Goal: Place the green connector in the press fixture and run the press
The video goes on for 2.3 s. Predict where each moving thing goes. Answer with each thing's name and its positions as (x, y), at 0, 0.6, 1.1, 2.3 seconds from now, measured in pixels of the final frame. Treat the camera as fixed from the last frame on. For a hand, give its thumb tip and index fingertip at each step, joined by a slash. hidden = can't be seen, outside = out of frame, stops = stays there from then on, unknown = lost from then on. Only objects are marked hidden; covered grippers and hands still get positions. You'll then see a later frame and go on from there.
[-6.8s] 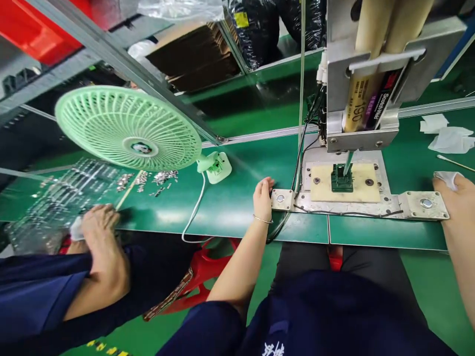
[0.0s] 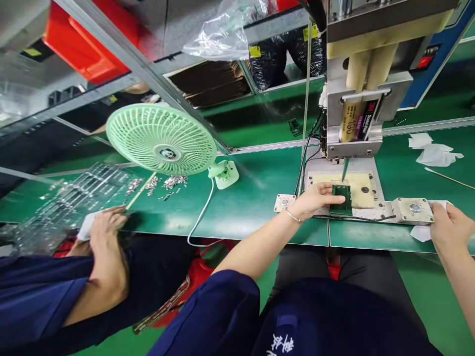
green connector: (341, 200) (340, 183) stops
left hand: (347, 204)/(342, 189) (344, 192)/(337, 170) (308, 196)/(301, 180) (283, 202)/(280, 193)

